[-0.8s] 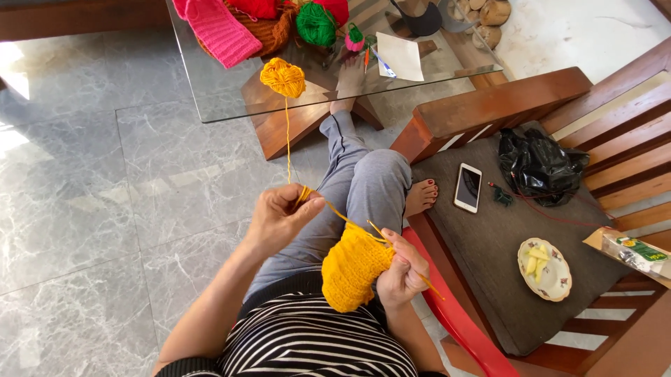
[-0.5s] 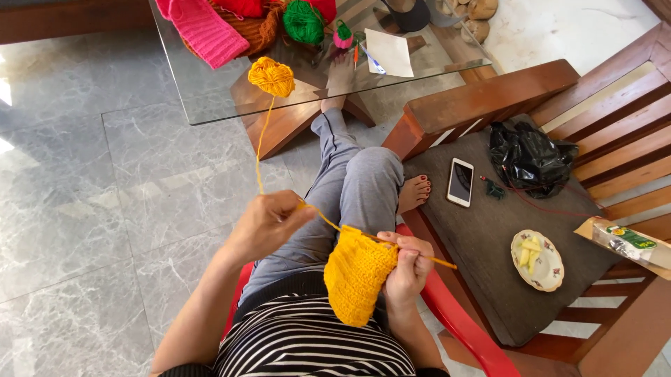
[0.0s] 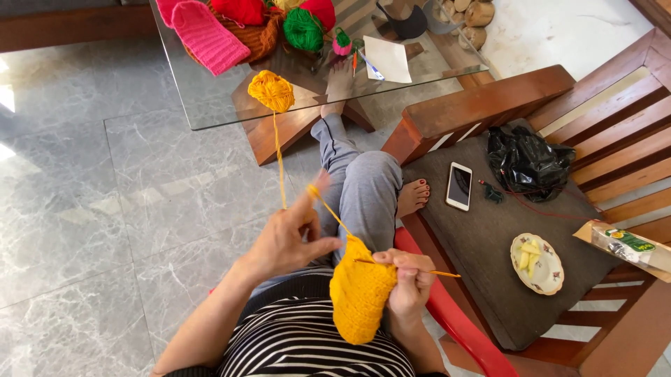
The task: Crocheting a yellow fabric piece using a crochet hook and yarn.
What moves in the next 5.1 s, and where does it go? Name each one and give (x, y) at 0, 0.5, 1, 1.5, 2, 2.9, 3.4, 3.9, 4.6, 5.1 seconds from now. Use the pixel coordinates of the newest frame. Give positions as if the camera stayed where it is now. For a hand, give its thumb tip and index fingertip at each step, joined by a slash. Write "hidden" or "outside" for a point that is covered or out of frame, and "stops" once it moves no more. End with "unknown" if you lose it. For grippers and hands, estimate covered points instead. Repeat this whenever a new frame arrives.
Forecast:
yellow crocheted fabric piece: (360, 291) (355, 302) (357, 298) (336, 288) (344, 291) (342, 299) (335, 294) (319, 298) stops
orange crochet hook: (417, 270) (391, 275) (400, 251) (376, 259) (386, 242) (393, 260) (396, 247) (392, 243) (392, 242) (394, 252)
yellow yarn ball: (272, 91) (270, 92) (274, 112) hidden hidden hidden hidden hidden hidden hidden
left hand: (342, 245)/(326, 175) (340, 233)/(345, 193) (358, 277)/(354, 195) (363, 253)/(347, 193) (363, 256)/(355, 210) (365, 269)/(354, 203) (360, 261)/(354, 203) (348, 270)/(364, 226) (346, 275)/(364, 223) (340, 275)/(360, 228)
right hand: (406, 266)/(399, 265) (384, 276)/(373, 270) (386, 250)/(376, 250) (369, 246)/(364, 242) (388, 243)/(380, 242) (386, 259)/(383, 253) (395, 246)/(385, 245) (401, 239)/(389, 245) (394, 240)/(385, 246) (391, 250)/(379, 257)

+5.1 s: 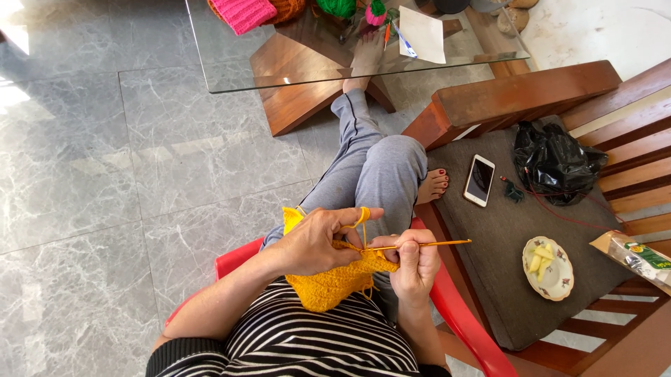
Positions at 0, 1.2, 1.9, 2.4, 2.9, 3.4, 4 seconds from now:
yellow crocheted fabric piece: (329, 280) (330, 281) (338, 273) (351, 271) (352, 284) (346, 277) (332, 271)
orange crochet hook: (417, 245) (409, 275) (413, 248) (414, 250) (413, 262) (400, 276) (419, 278)
left hand: (357, 262)/(383, 216) (366, 246)/(375, 218) (375, 251)/(380, 224) (363, 231)/(350, 224) (361, 306)/(391, 207) (383, 253)/(375, 191) (373, 251)/(379, 199)
right hand: (415, 243)/(400, 249) (412, 267)/(407, 262) (405, 239)/(392, 237) (424, 246)/(412, 248) (418, 259)/(406, 259) (386, 255)/(388, 248) (417, 269)/(412, 266)

